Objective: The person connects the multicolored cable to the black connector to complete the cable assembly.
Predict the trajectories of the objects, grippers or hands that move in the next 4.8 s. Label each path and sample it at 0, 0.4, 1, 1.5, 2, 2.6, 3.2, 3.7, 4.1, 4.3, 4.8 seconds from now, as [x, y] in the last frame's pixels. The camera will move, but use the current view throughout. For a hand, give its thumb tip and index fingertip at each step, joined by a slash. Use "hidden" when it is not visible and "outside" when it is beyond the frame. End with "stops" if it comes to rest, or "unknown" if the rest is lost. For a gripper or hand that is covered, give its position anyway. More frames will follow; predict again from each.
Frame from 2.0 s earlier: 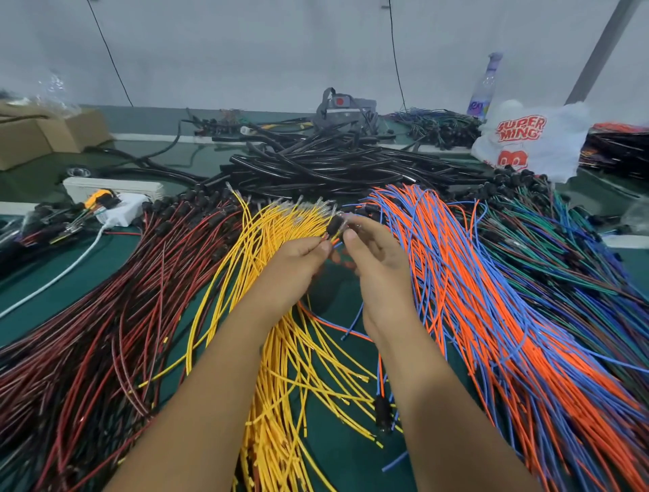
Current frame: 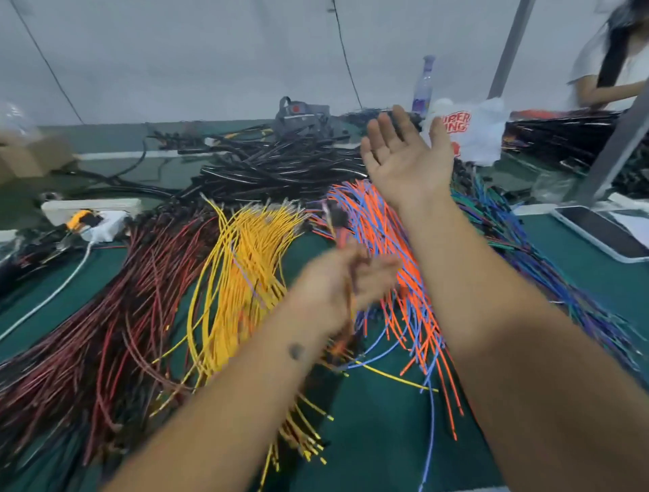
multicolored wire bundle with black connectors: [348, 289] [429, 336] [388, 289] [392, 290] [369, 291] [279, 295] [294, 308] [293, 314] [314, 295] [316, 302] [301, 242]
green, blue and brown wires with black connectors: hidden hidden [506, 249] [584, 221] [620, 181] [320, 270] [291, 261] [286, 255] [334, 236] [339, 234] [323, 235]
left hand: [357, 252]/[364, 258] [444, 301]/[454, 303] [384, 239]/[393, 241] [391, 239]/[403, 244] [357, 220]/[373, 225] [265, 227]/[281, 224] [276, 226]/[294, 216] [278, 227]/[292, 232] [319, 247]/[329, 255] [328, 247]/[335, 260] [302, 241]/[307, 256]
right hand: [425, 117]/[386, 113] [492, 132]/[458, 131] [494, 246]/[490, 239] [572, 161]/[568, 186] [575, 95]/[587, 102] [317, 226]/[304, 220] [292, 249]/[289, 249] [293, 236]/[298, 249] [304, 236]/[331, 265] [315, 229]/[337, 257] [357, 208]/[345, 239]

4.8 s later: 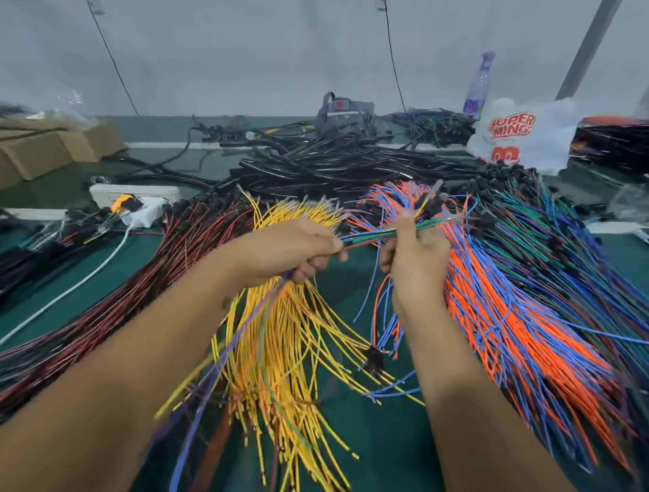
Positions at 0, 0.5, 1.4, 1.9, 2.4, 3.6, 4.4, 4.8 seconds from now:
multicolored wire bundle with black connectors: [340, 243] [344, 198] [417, 220] [428, 211] [430, 219] [425, 215] [428, 211] [430, 209]
left hand: [342, 242]/[345, 259] [289, 221]/[279, 247] [328, 260]/[333, 277] [322, 253]/[331, 265] [318, 258]/[319, 251] [322, 244]/[317, 228] [320, 245]/[324, 245] [315, 243]/[322, 246]
right hand: [405, 211]/[389, 244] [434, 205]/[425, 220] [361, 235]/[356, 249] [340, 249]/[337, 257] [345, 244]/[341, 244] [343, 236]/[338, 239] [339, 236]/[341, 238] [344, 236]/[344, 238]

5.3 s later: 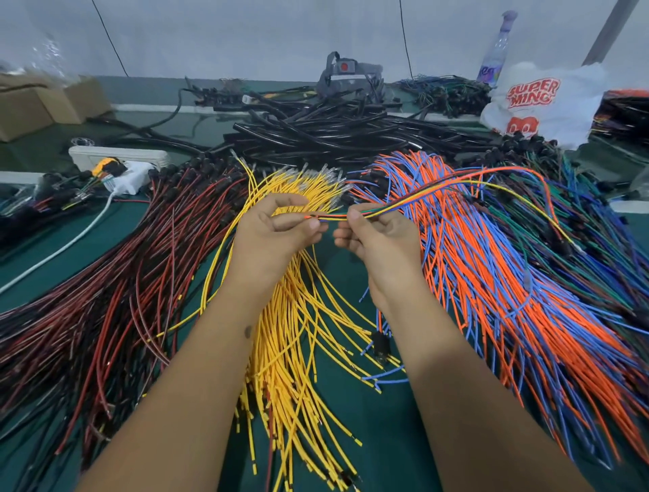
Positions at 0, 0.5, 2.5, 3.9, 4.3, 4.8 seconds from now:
multicolored wire bundle with black connectors: [446, 183] [411, 197] [446, 217] [445, 198] [443, 205] [453, 202]
black sleeve tube: hidden hidden [342, 107] [227, 222] stops
left hand: [316, 219]/[310, 201] [254, 181]/[296, 175] [333, 120]/[332, 118] [324, 202]/[331, 207] [325, 209]/[328, 205] [329, 212]/[326, 204]
right hand: [350, 212]/[347, 215] [314, 227]/[305, 226] [329, 231]/[325, 234] [344, 212]/[338, 208] [342, 209]/[337, 207] [349, 210]/[343, 205]

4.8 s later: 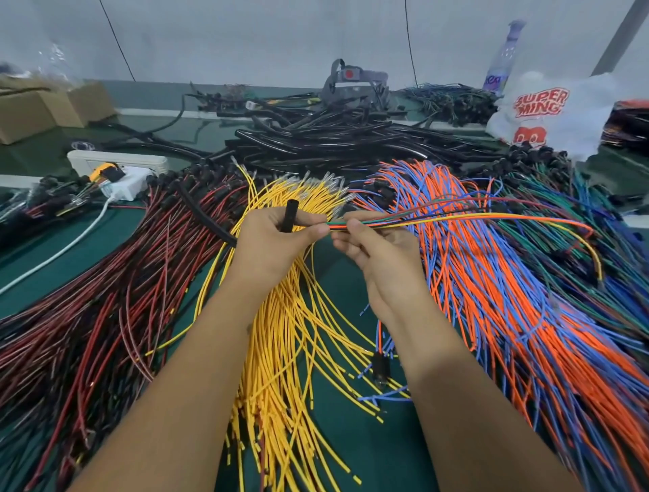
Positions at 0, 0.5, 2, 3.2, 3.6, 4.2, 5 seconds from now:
multicolored wire bundle with black connectors: [461, 216] [454, 223] [457, 250] [461, 248] [462, 255] [459, 258] [465, 253]
black sleeve tube: [223, 233] [213, 229] [221, 225] [187, 253] [184, 243] [188, 258] [178, 233]
left hand: [330, 223]/[327, 216] [316, 220]/[314, 216] [327, 226]/[320, 223] [330, 237]/[329, 236] [330, 231]/[330, 222] [328, 237]/[334, 215] [338, 248]/[321, 249]
right hand: [351, 222]/[345, 217] [348, 222]/[343, 216] [345, 227]/[340, 221] [357, 226]/[353, 221] [352, 228]/[348, 225] [342, 230]/[339, 233] [343, 234]/[346, 224]

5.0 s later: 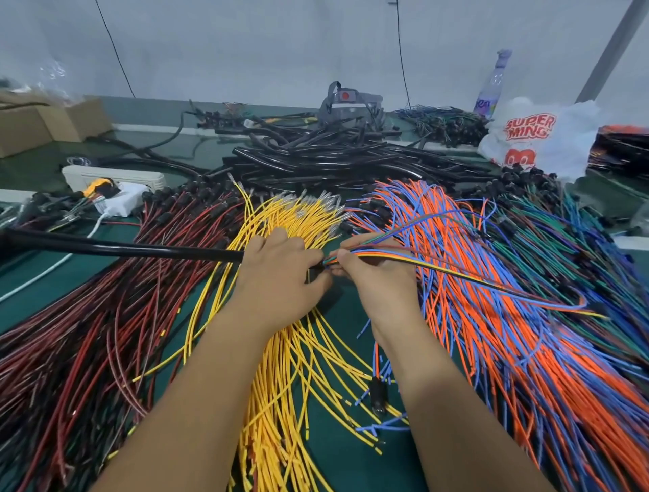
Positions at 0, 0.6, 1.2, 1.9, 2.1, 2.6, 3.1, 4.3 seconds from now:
multicolored wire bundle with black connectors: [461, 274] [456, 283] [457, 283] [446, 264] [438, 266] [442, 266] [433, 249] [398, 252]
black sleeve tube: [172, 252] [186, 268] [191, 284] [192, 292] [177, 289] [210, 294] [175, 291] [193, 307]
left hand: [334, 268]/[317, 268] [330, 260]/[312, 266] [322, 261]/[322, 264] [334, 255]/[319, 274] [321, 258]/[304, 272] [344, 261]/[339, 269] [319, 246]/[300, 252] [356, 268]/[330, 279]
right hand: [340, 254]/[343, 244] [338, 251]/[339, 244] [337, 247]/[337, 248] [383, 215]/[364, 219] [401, 217]/[385, 242] [354, 223]/[350, 234] [420, 206]/[397, 239] [350, 235]/[354, 249]

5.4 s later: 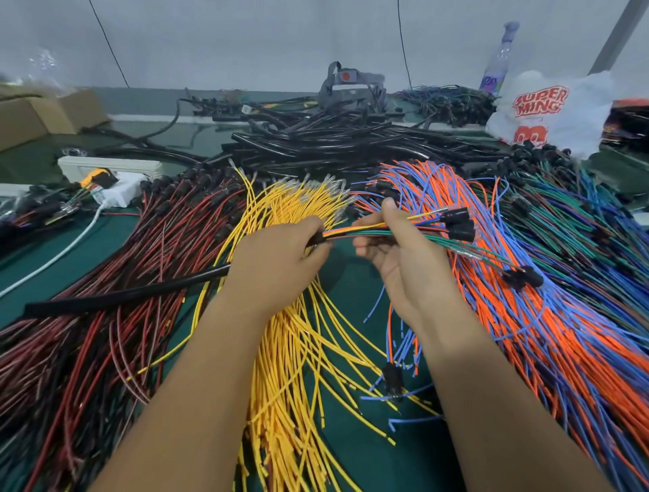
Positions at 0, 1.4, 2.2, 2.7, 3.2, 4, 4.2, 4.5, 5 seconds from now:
multicolored wire bundle with black connectors: [380, 229] [392, 234] [383, 222] [367, 232] [360, 225] [371, 236] [368, 239] [366, 240] [351, 205]
black sleeve tube: [177, 283] [193, 258] [209, 283] [203, 291] [210, 288] [201, 286] [200, 284] [206, 289] [212, 293]
left hand: [330, 235]/[317, 240] [325, 228]/[339, 211] [347, 237]/[339, 249] [348, 253]/[340, 250] [347, 242]/[348, 240] [352, 244]/[348, 231] [356, 245]/[348, 241] [366, 253]/[351, 241] [334, 212]/[329, 254]
right hand: [382, 202]/[365, 221] [360, 240]/[362, 233] [358, 220]/[364, 220] [348, 224]/[352, 228] [393, 201]/[389, 190] [412, 194]/[391, 205] [411, 200]/[381, 215] [386, 214]/[369, 221] [374, 207]/[376, 207]

